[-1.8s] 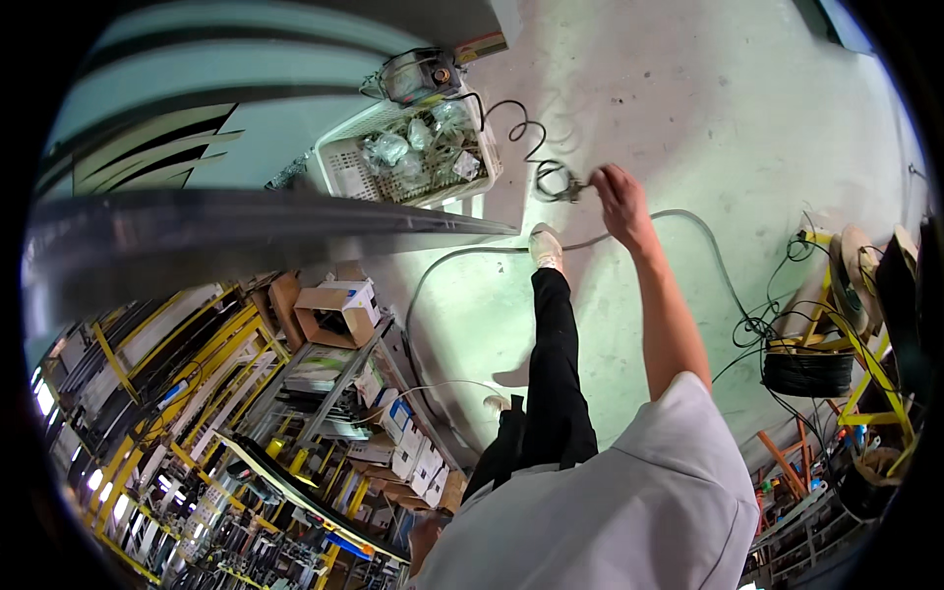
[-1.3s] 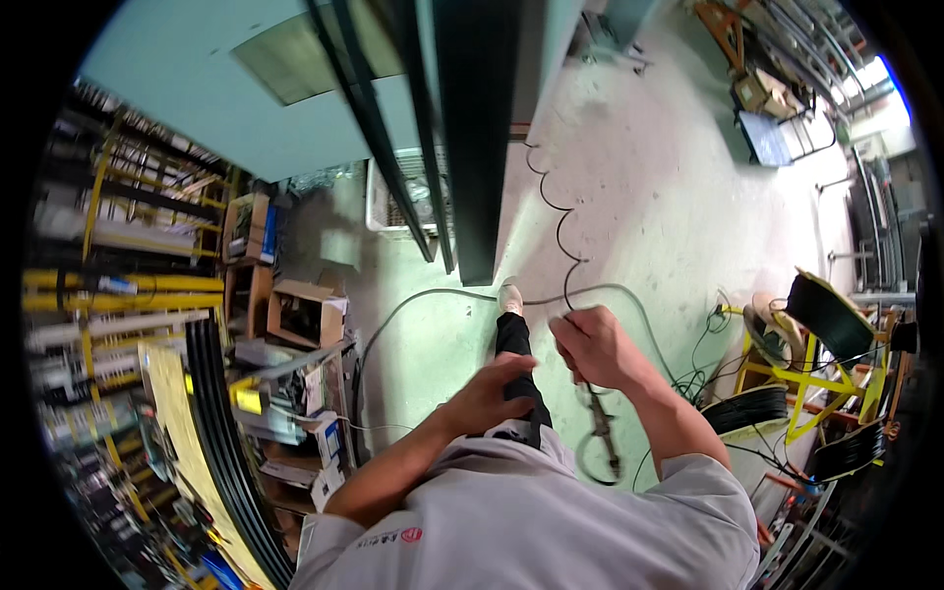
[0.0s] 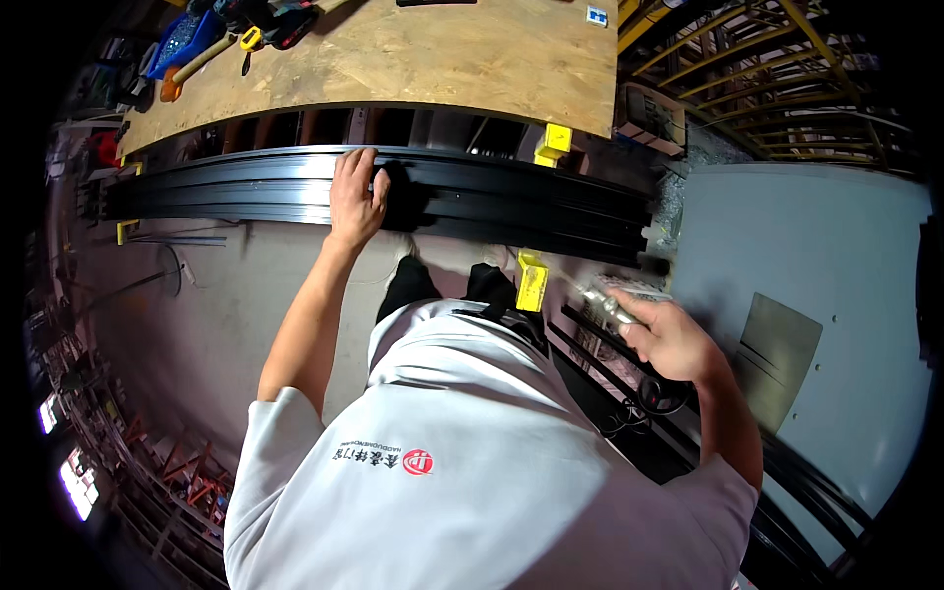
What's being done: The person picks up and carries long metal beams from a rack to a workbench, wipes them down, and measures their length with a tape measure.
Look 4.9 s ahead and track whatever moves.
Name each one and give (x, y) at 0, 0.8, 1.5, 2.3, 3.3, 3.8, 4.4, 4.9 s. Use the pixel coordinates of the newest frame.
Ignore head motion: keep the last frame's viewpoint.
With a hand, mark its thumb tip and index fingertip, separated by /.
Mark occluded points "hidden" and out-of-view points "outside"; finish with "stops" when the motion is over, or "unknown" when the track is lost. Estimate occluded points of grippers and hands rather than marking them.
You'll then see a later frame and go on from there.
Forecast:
metal air blow gun with coiled hose: (609, 305) (536, 269) (417, 202) (361, 202) (353, 211) (383, 229) (535, 241) (624, 316)
left hand: (382, 170)/(375, 149) (390, 177)/(382, 148) (323, 166)/(323, 148) (277, 165)/(281, 153) (264, 204)/(250, 198) (296, 168)/(286, 154) (395, 185)/(394, 160) (479, 197)/(486, 167)
right hand: (631, 328)/(617, 290) (568, 306)/(555, 266) (433, 223)/(417, 194) (380, 220)/(362, 193) (370, 226)/(354, 197) (406, 237)/(388, 212) (539, 269)/(543, 232) (623, 332)/(639, 302)

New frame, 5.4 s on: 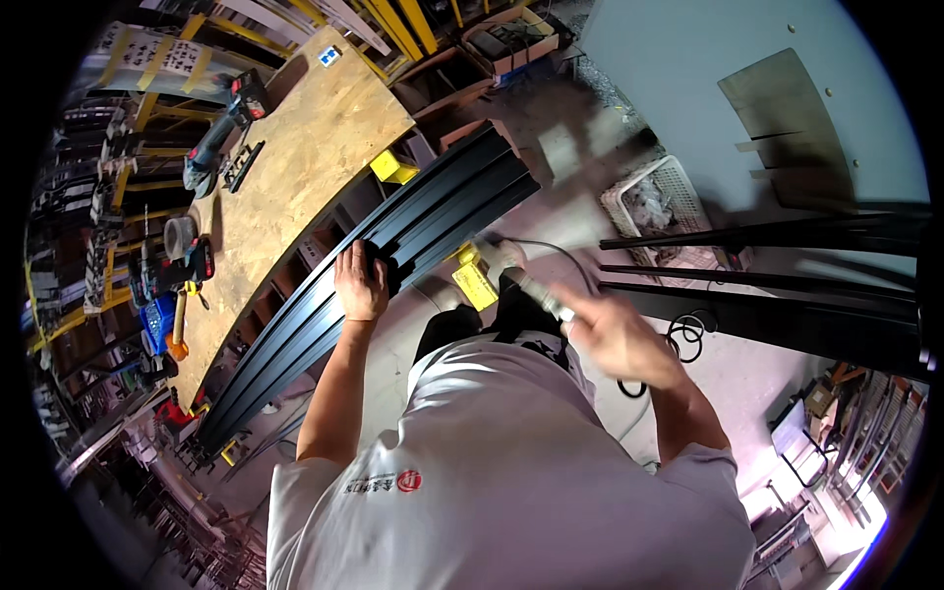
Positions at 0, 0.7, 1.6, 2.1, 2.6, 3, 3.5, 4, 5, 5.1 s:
metal air blow gun with coiled hose: (549, 301) (696, 455) (689, 338) (665, 282) hidden hidden hidden hidden hidden hidden
left hand: (377, 260)/(362, 239) (371, 223)/(357, 204) (472, 434)/(461, 440) (472, 469)/(464, 473) (461, 443)/(460, 443) (375, 429)/(378, 420) (335, 435)/(339, 429) (246, 420)/(245, 416) (235, 418)/(236, 413) (235, 417)/(236, 413)
right hand: (573, 326)/(555, 283) (689, 447)/(691, 441) (686, 340)/(688, 332) (663, 286)/(668, 274) (599, 403)/(604, 401) (533, 359)/(539, 355) (271, 390)/(265, 383) (166, 330)/(168, 310) (210, 288)/(195, 270) (212, 275)/(200, 254)

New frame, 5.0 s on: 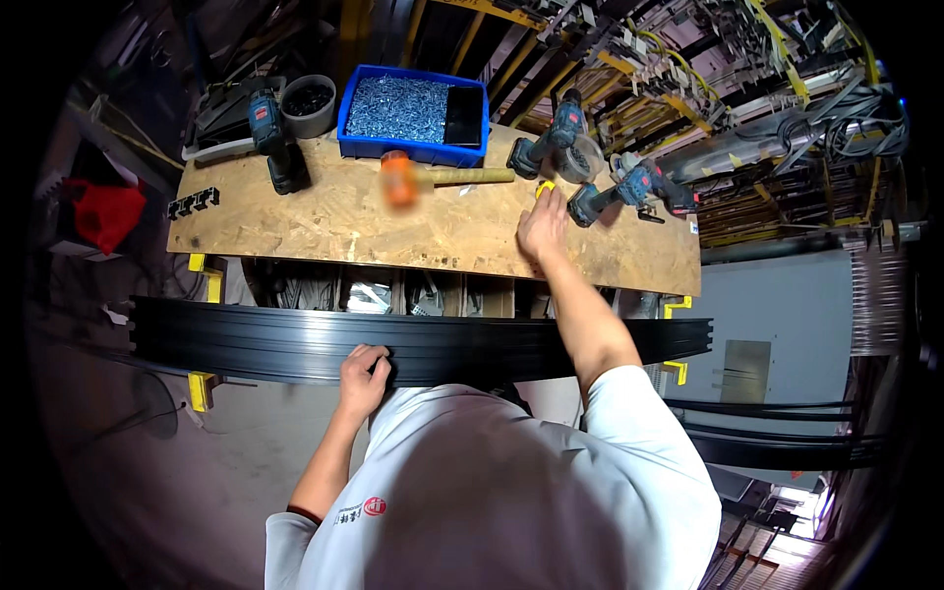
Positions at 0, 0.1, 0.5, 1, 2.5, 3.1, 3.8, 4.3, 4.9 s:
yellow tape measure: (544, 190) (542, 191) (522, 214) (570, 373) (574, 338) (576, 339) (608, 324) (699, 330) (699, 329)
left hand: (385, 362)/(386, 356) (388, 361)/(389, 355) (448, 349)/(456, 350) (546, 382)/(544, 381) (272, 319)/(285, 330) (271, 320)/(281, 328) (338, 355)/(338, 347) (618, 371)/(620, 360) (641, 352)/(642, 329)
right hand: (528, 214)/(547, 189) (535, 208)/(549, 183) (518, 228)/(522, 193) (564, 388)/(551, 367) (559, 336)/(569, 331) (561, 335)/(572, 330) (596, 327)/(606, 321) (688, 329)/(694, 327) (689, 328)/(694, 326)

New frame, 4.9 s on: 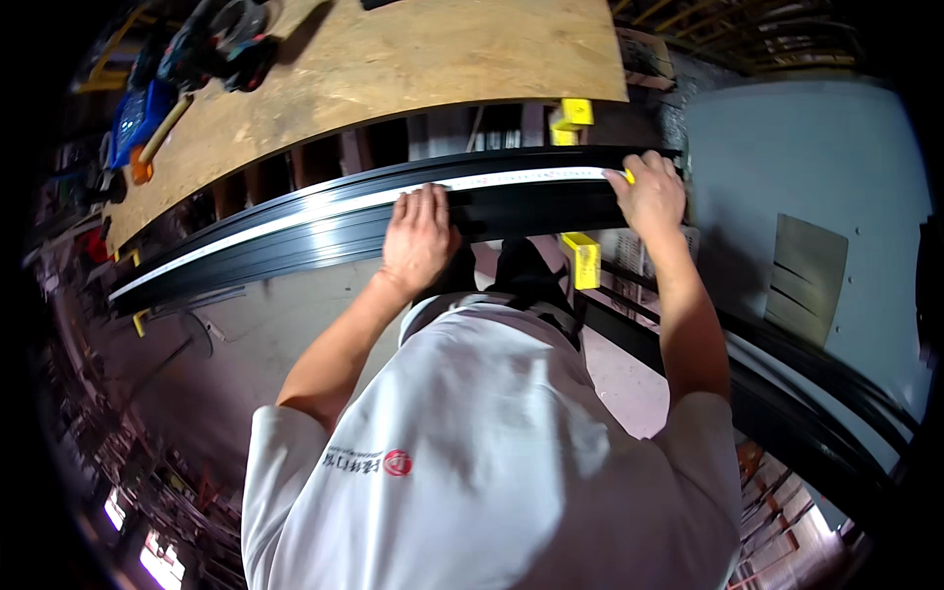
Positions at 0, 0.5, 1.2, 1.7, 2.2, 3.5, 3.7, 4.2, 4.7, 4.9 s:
yellow tape measure: (631, 177) (704, 177) (699, 177) (700, 174) (699, 172) stops
left hand: (450, 228)/(435, 186) (419, 233)/(414, 190) (476, 220)/(476, 179) (481, 217)/(476, 180) stops
right hand: (608, 174)/(627, 169) (684, 174)/(695, 171) (684, 174)/(695, 171) (684, 172)/(699, 178) (682, 168)/(695, 174) stops

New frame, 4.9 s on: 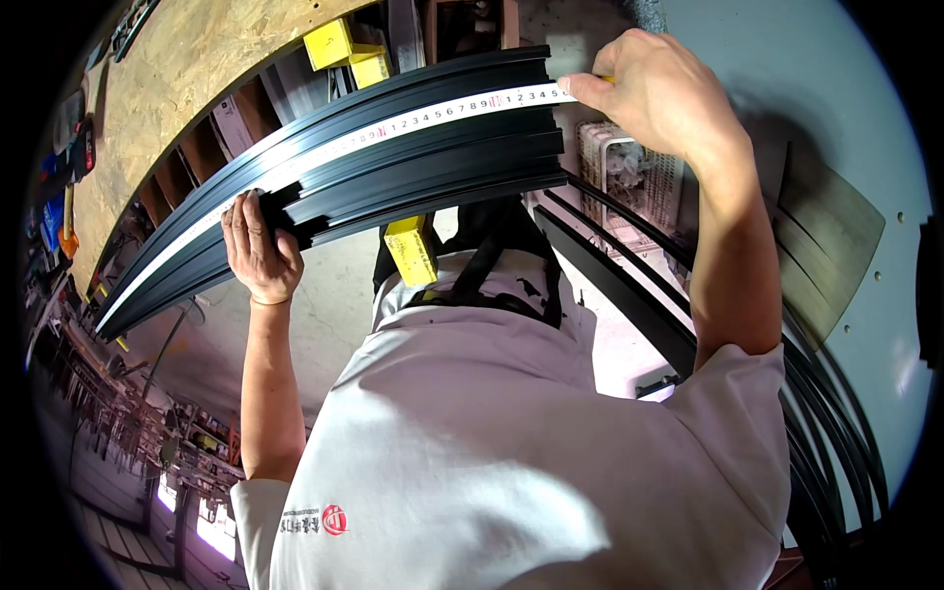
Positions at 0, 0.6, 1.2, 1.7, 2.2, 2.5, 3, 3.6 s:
yellow tape measure: (609, 83) (607, 97) (615, 97) (624, 89) (629, 92) (412, 184) (208, 272) (127, 250)
left hand: (278, 223)/(253, 187) (276, 223)/(254, 188) (280, 225)/(255, 186) (288, 223)/(261, 183) (308, 217)/(275, 187) (189, 279)/(159, 267) (142, 296)/(130, 288) (122, 273)/(108, 261)
right hand: (569, 81)/(612, 87) (574, 81)/(620, 95) (574, 83)/(615, 97) (603, 88)/(614, 89) (597, 79)/(631, 83) (379, 199)/(412, 180) (196, 284)/(225, 266) (124, 274)/(138, 242)

